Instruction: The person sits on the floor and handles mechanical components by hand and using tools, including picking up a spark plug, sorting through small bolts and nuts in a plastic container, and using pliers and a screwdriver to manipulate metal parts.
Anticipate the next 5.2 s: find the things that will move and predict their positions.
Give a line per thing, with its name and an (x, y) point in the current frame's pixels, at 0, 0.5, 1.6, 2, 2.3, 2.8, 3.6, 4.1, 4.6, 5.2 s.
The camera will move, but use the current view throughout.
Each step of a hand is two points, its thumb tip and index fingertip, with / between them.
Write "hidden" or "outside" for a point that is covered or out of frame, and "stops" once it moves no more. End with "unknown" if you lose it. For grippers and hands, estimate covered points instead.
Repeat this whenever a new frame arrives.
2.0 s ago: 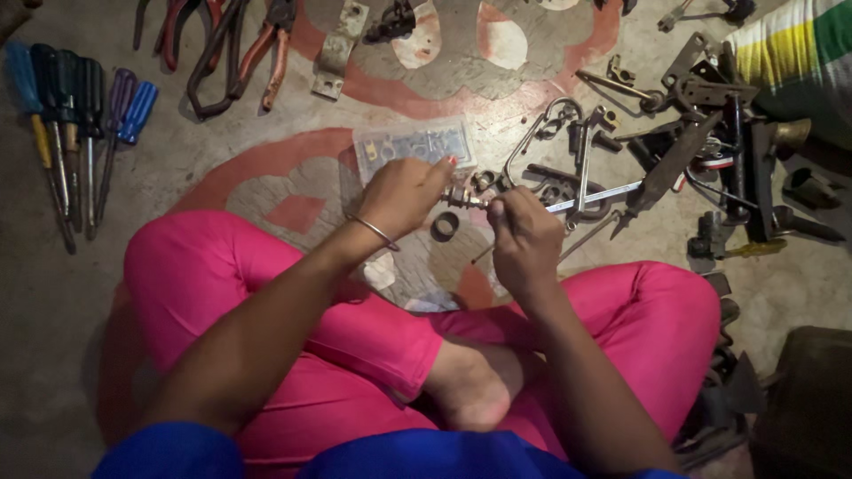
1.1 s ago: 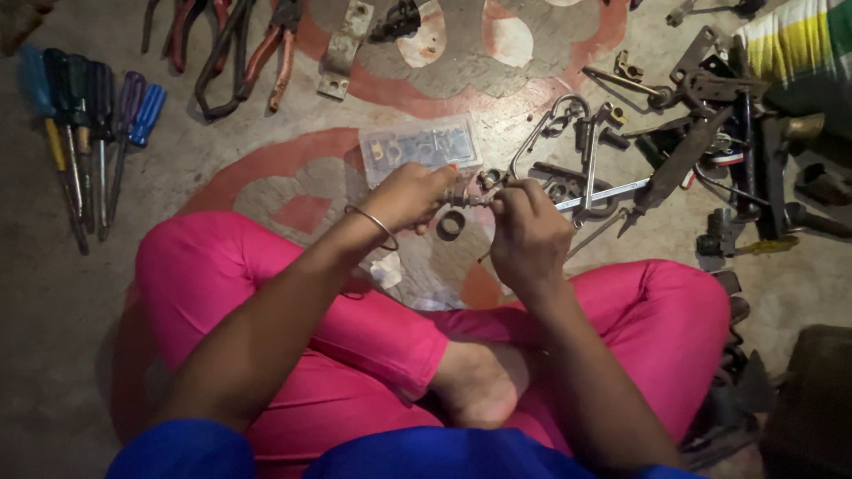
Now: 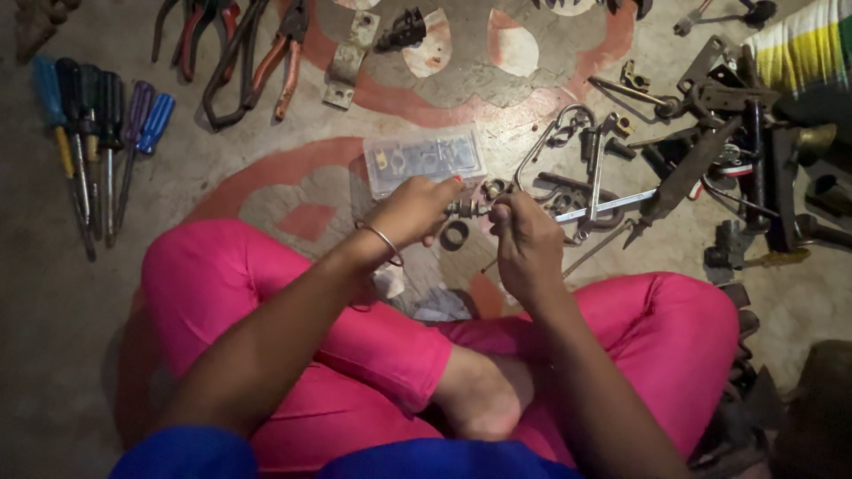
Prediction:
spark plug: (469, 208) (476, 209) (465, 208) (470, 211) (473, 219) (473, 200) (489, 196) (494, 196) (515, 213) (509, 212)
left hand: (452, 183)/(448, 216) (472, 186)/(440, 207) (454, 180)/(446, 220) (460, 177)/(434, 209) (476, 191)/(439, 213) (460, 171)/(439, 210) (467, 181)/(462, 197) (471, 190)/(466, 200) (446, 184)/(440, 172) (379, 172)/(385, 137)
right hand: (498, 203)/(497, 206) (499, 201)/(489, 230) (488, 216)/(491, 203) (499, 208)/(491, 219) (492, 215)/(486, 235) (501, 202)/(484, 211) (512, 205)/(511, 186) (518, 200)/(517, 183) (537, 202)/(523, 183) (522, 205)/(505, 181)

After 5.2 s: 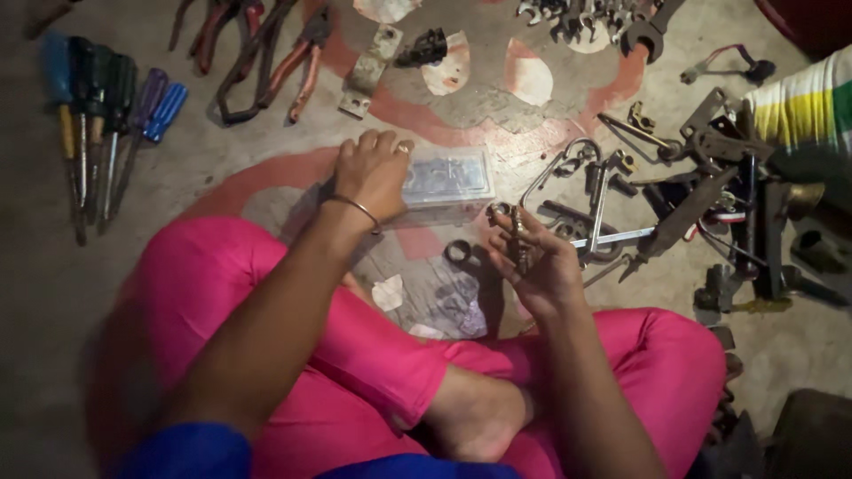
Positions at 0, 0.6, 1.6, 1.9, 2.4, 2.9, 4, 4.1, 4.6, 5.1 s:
spark plug: (519, 239) (478, 224) (438, 187) hidden hidden hidden hidden hidden hidden hidden
clear plastic box of nuts and bolts: (433, 182) (421, 174) (429, 176) (433, 174) (426, 176) (428, 178) (372, 140) (338, 137) (279, 165) (273, 182)
left hand: (395, 186)/(404, 154) (398, 134)/(392, 120) (398, 181)/(412, 167) (404, 195)/(412, 181) (426, 193)/(421, 178) (423, 202)/(419, 181) (378, 177)/(342, 111) (355, 162)/(310, 109) (290, 160)/(250, 130) (489, 281)/(507, 262)
right hand: (533, 234)/(517, 209) (478, 245)/(479, 206) (468, 218)/(473, 185) (468, 225)/(462, 191) (477, 209)/(469, 188) (473, 210)/(469, 192) (482, 209)/(497, 174) (487, 210)/(502, 176) (554, 212)/(578, 185) (637, 287)/(646, 267)

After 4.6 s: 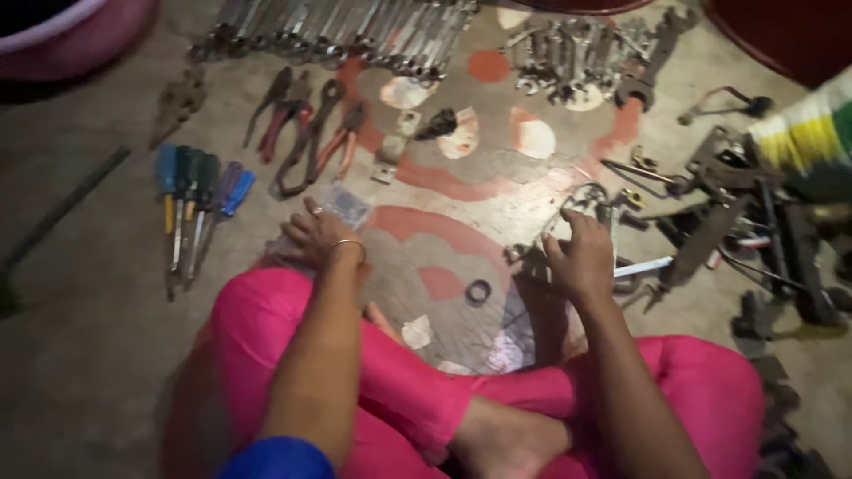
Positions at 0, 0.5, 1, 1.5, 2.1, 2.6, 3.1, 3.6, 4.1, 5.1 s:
left hand: (331, 217)/(303, 196) (498, 304)/(513, 286) (556, 242)/(556, 240) (565, 234)/(558, 231) (456, 215)/(455, 205) (364, 201)/(358, 196) (358, 221)/(341, 178) (349, 222)/(321, 191) (340, 227)/(319, 197) (330, 226)/(313, 192)
right hand: (546, 236)/(564, 212) (636, 298)/(646, 283) (652, 259)/(663, 255) (645, 248)/(646, 252) (563, 231)/(557, 241) (449, 238)/(450, 244) (408, 232)/(408, 237) (384, 227)/(386, 233) (389, 227)/(392, 234) (377, 231)/(381, 236)

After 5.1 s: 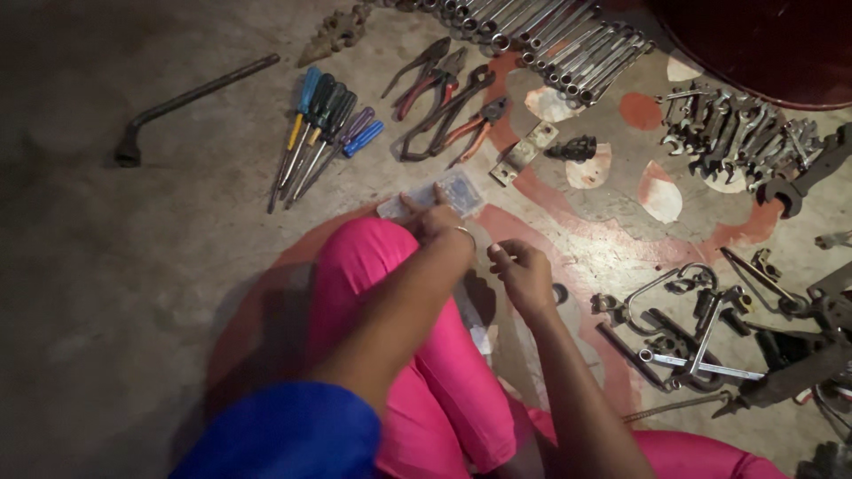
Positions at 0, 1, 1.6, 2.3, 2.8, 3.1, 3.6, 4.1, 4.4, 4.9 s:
clear plastic box of nuts and bolts: (431, 202) (433, 203) (433, 212) (437, 211) (439, 226) stops
left hand: (431, 219)/(430, 181) (416, 176)/(421, 163) (431, 192)/(425, 178) (428, 182)/(423, 171) (458, 202)/(438, 195) (450, 214)/(440, 203) (438, 234)/(431, 217) (435, 237)/(429, 221) (445, 236)/(434, 213) (446, 238)/(435, 216)
right hand: (493, 248)/(491, 253) (439, 217)/(432, 220) (463, 233)/(458, 231) (409, 244)/(409, 210) (474, 228)/(479, 213) (478, 237)/(491, 222) (471, 243)/(481, 226) (469, 245)/(465, 229) (444, 258)/(433, 254) (426, 262)/(420, 273)

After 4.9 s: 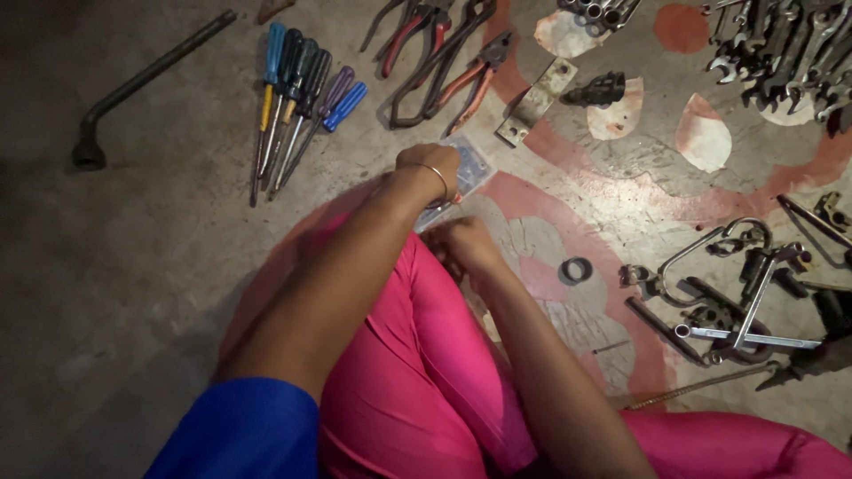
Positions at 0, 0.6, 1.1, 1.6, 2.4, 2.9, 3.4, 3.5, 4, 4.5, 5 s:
clear plastic box of nuts and bolts: (449, 180) (453, 176) (454, 178) (419, 178) (390, 205) stops
black ring: (575, 270) (575, 270) (575, 270) (575, 270) (575, 270) (575, 270) (575, 270) (575, 270) (575, 270) (575, 270) (595, 272)
left hand: (456, 201)/(443, 176) (454, 203)/(443, 181) (455, 204)/(442, 180) (471, 190)/(494, 162) (502, 224)/(503, 206) (601, 309)/(623, 299) (681, 365)/(723, 341) (716, 396)/(762, 370) outside outside (737, 316)/(732, 308)
right hand: (435, 231)/(430, 244) (421, 218)/(424, 236) (423, 226)/(422, 234) (469, 223)/(459, 238) (698, 346)/(684, 342) (819, 415)/(807, 415) outside outside outside outside (839, 401)/(825, 414)

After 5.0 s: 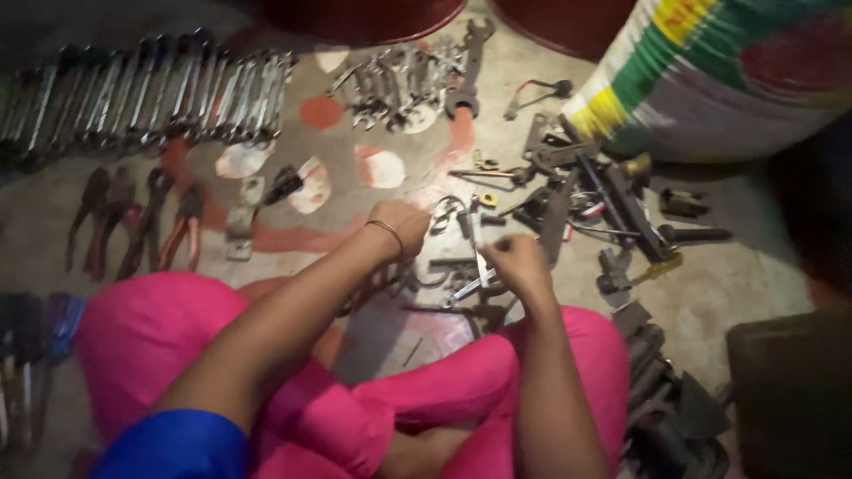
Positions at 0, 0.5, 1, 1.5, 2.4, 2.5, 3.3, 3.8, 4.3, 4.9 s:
black ribbed plastic part: (282, 185) (282, 185) (282, 185) (293, 173) (385, 197) (396, 199) (562, 213) (654, 289) (667, 303) (662, 300)
black ring: (346, 275) (355, 265) (364, 253) hidden hidden hidden (374, 234) stops
left hand: (411, 239)/(410, 236) (338, 271)/(347, 258) (302, 230)/(294, 214) (254, 176)/(249, 165) (360, 213)/(363, 194) (374, 223)/(371, 198) (458, 249)/(471, 228) (535, 261)/(548, 250) (588, 321)/(587, 307) (581, 313)/(582, 298)
right hand: (478, 246)/(491, 258) (398, 317)/(407, 312) (360, 269)/(368, 250) (303, 249)/(312, 204) (360, 233)/(389, 202) (372, 234)/(405, 210) (557, 208)/(559, 204) (638, 279)/(648, 289) (663, 301)/(657, 302) (636, 256)/(639, 258)

